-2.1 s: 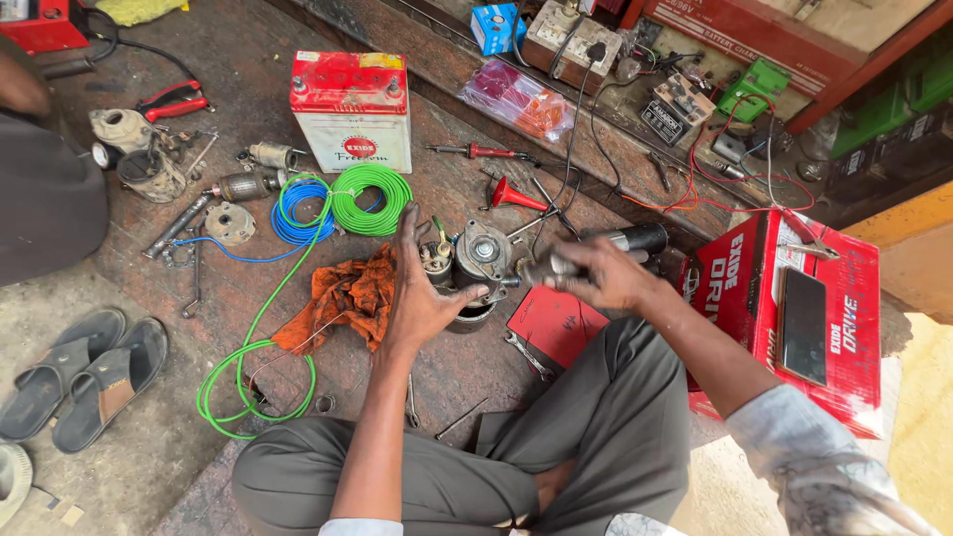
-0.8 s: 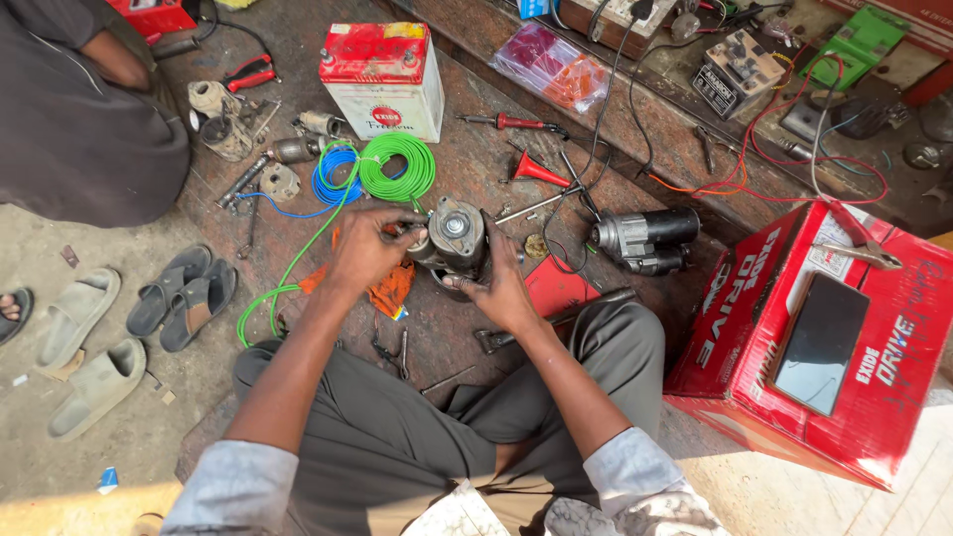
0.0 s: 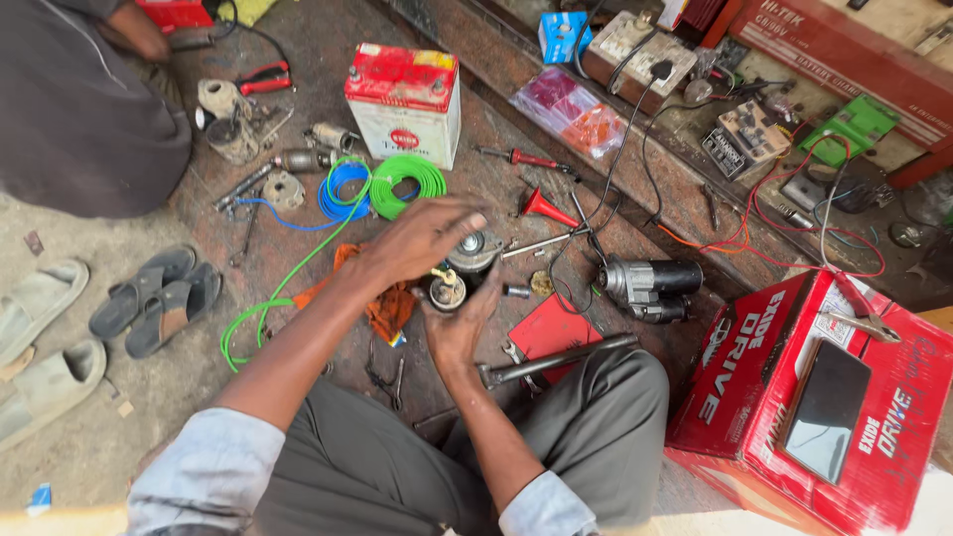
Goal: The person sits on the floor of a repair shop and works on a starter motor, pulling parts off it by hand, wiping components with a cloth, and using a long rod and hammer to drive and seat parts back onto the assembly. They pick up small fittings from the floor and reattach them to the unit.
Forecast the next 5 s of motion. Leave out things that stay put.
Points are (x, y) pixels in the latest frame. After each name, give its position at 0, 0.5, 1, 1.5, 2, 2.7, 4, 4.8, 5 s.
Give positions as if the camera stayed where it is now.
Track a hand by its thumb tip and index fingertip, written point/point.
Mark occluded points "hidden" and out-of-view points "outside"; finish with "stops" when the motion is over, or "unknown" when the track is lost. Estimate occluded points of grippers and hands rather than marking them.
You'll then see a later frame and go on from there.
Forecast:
starter motor with silver end cap and solenoid: (465, 262) (470, 269) (475, 287) (451, 257) (451, 257) (451, 257) (471, 261) (452, 263) (451, 265)
long thin through-bolt: hidden hidden (536, 192) (483, 205) (465, 186) (461, 186) (477, 224) (470, 221) (469, 221)
long thin through-bolt: hidden hidden hidden (523, 224) (482, 224) (472, 261) (467, 276) stops
left hand: (475, 218)/(478, 210) (447, 243)/(456, 233) (430, 256)/(446, 260) (466, 210)/(466, 169) (469, 200)/(473, 191) (460, 200)/(462, 184) (447, 251)/(470, 237) (466, 211)/(476, 205) (478, 223)/(480, 210)
right hand: (419, 305)/(495, 264) (521, 291)/(495, 239) (529, 224)/(519, 204) (529, 198)/(539, 177) (480, 223)/(490, 202) (472, 260)/(479, 237) (470, 291)/(470, 268) stops

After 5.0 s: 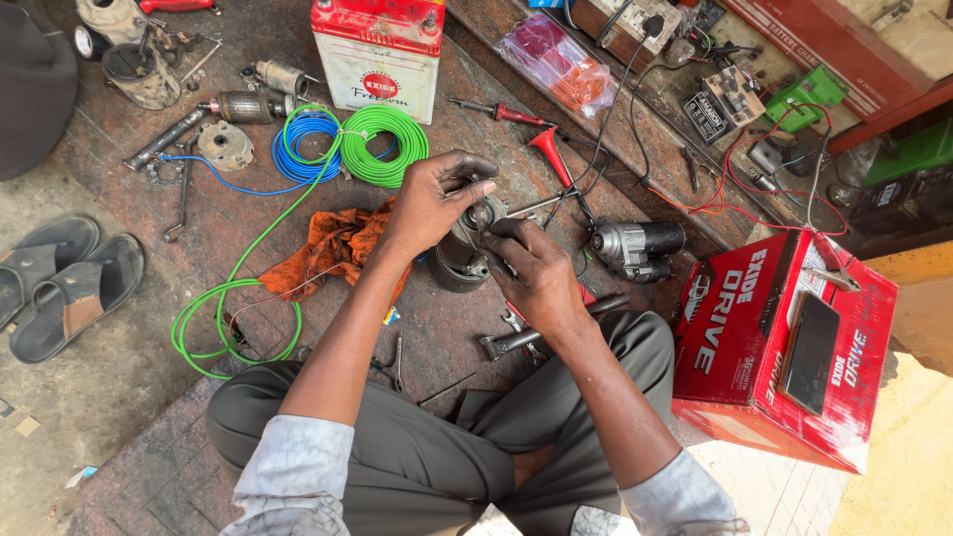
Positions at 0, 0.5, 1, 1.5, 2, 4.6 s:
T-handle socket wrench: (554, 199) (554, 199) (554, 199) (554, 199) (510, 217) (669, 201)
long thin through-bolt: (479, 185) (475, 184) (471, 188) (468, 193) (464, 198) hidden
left hand: (490, 187)/(491, 172) (483, 185)/(480, 172) (482, 186)/(488, 155) (479, 190)/(468, 149) (473, 300)/(434, 194) (482, 248)/(449, 220)
right hand: (489, 267)/(486, 236) (487, 268)/(485, 238) (485, 251)/(492, 230) (547, 181)/(545, 192) (545, 188)/(549, 194) (579, 229)/(554, 228)

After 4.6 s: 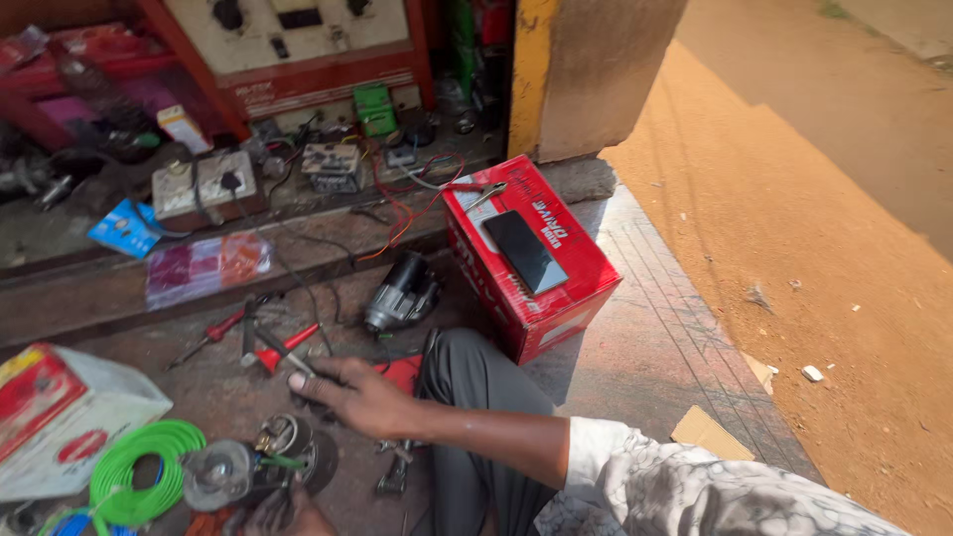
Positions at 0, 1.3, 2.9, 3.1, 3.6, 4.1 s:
starter motor with silver end cap and solenoid: (246, 469) (249, 467) hidden hidden (260, 453) (252, 460)
T-handle socket wrench: (277, 345) outside hidden hidden outside outside
left hand: (291, 452)/(234, 480) (219, 447)/(204, 434) unknown
right hand: (297, 387)/(294, 397) (127, 495)/(80, 494) (296, 422)/(295, 386) (294, 406)/(296, 377) (220, 430)/(199, 416) (127, 451)/(102, 428)

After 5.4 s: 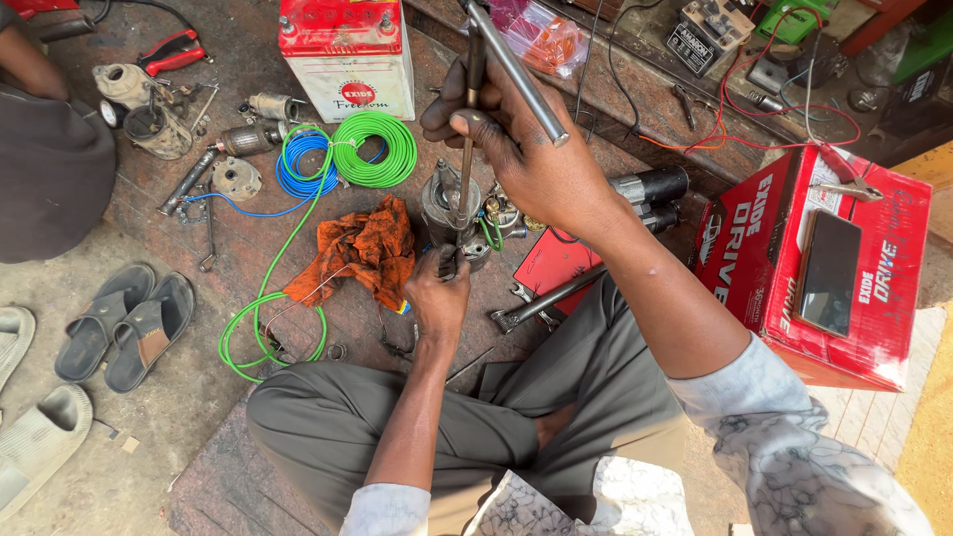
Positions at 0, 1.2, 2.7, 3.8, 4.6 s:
T-handle socket wrench: (472, 97) (475, 102) (472, 122) (469, 156) (468, 187)
left hand: (461, 257)/(451, 249) (473, 261)/(443, 244) (466, 254)/(436, 243) (468, 261)/(429, 245) (458, 252)/(429, 233)
right hand: (460, 121)/(459, 68) (462, 125)/(474, 98) (473, 115)/(477, 104) (465, 132)/(478, 111) unknown

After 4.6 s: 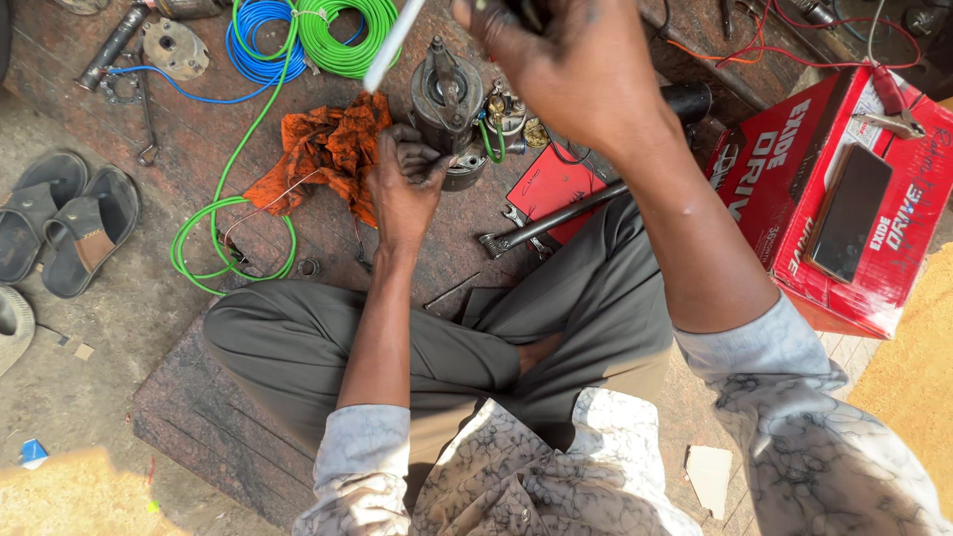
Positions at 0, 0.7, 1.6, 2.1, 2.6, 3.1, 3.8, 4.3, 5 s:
starter motor with silver end cap and solenoid: (450, 107) (448, 133) (447, 125) (445, 124) (444, 125) (452, 114) stops
T-handle socket wrench: (475, 72) (468, 101) (468, 117) (465, 119) (466, 119) (476, 124) (496, 30) (488, 14) (504, 13)
left hand: (449, 162)/(417, 136) (449, 158)/(412, 133) (461, 167)/(410, 134) (463, 166)/(418, 138) (466, 169)/(420, 148) (461, 165)/(418, 144) (462, 164)/(417, 100) stops

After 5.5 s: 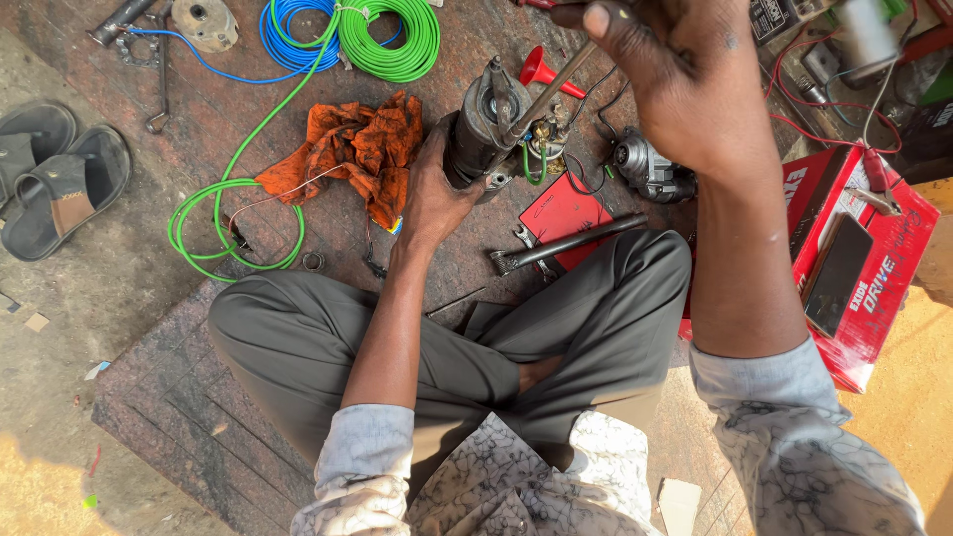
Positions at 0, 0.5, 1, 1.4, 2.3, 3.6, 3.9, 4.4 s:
T-handle socket wrench: (578, 60) (566, 60) (567, 64) (567, 58) (575, 53) outside outside outside
left hand: (490, 181)/(461, 117) (487, 182)/(459, 115) (487, 184)/(457, 116) (487, 188)/(456, 114) (514, 204)/(446, 123) (486, 171)/(505, 66) (471, 161)/(524, 75) (471, 86)/(505, 39)
right hand: (595, 0)/outside (558, 42)/(566, 37) (564, 38)/(572, 37) (577, 15)/outside (591, 9)/outside outside outside outside

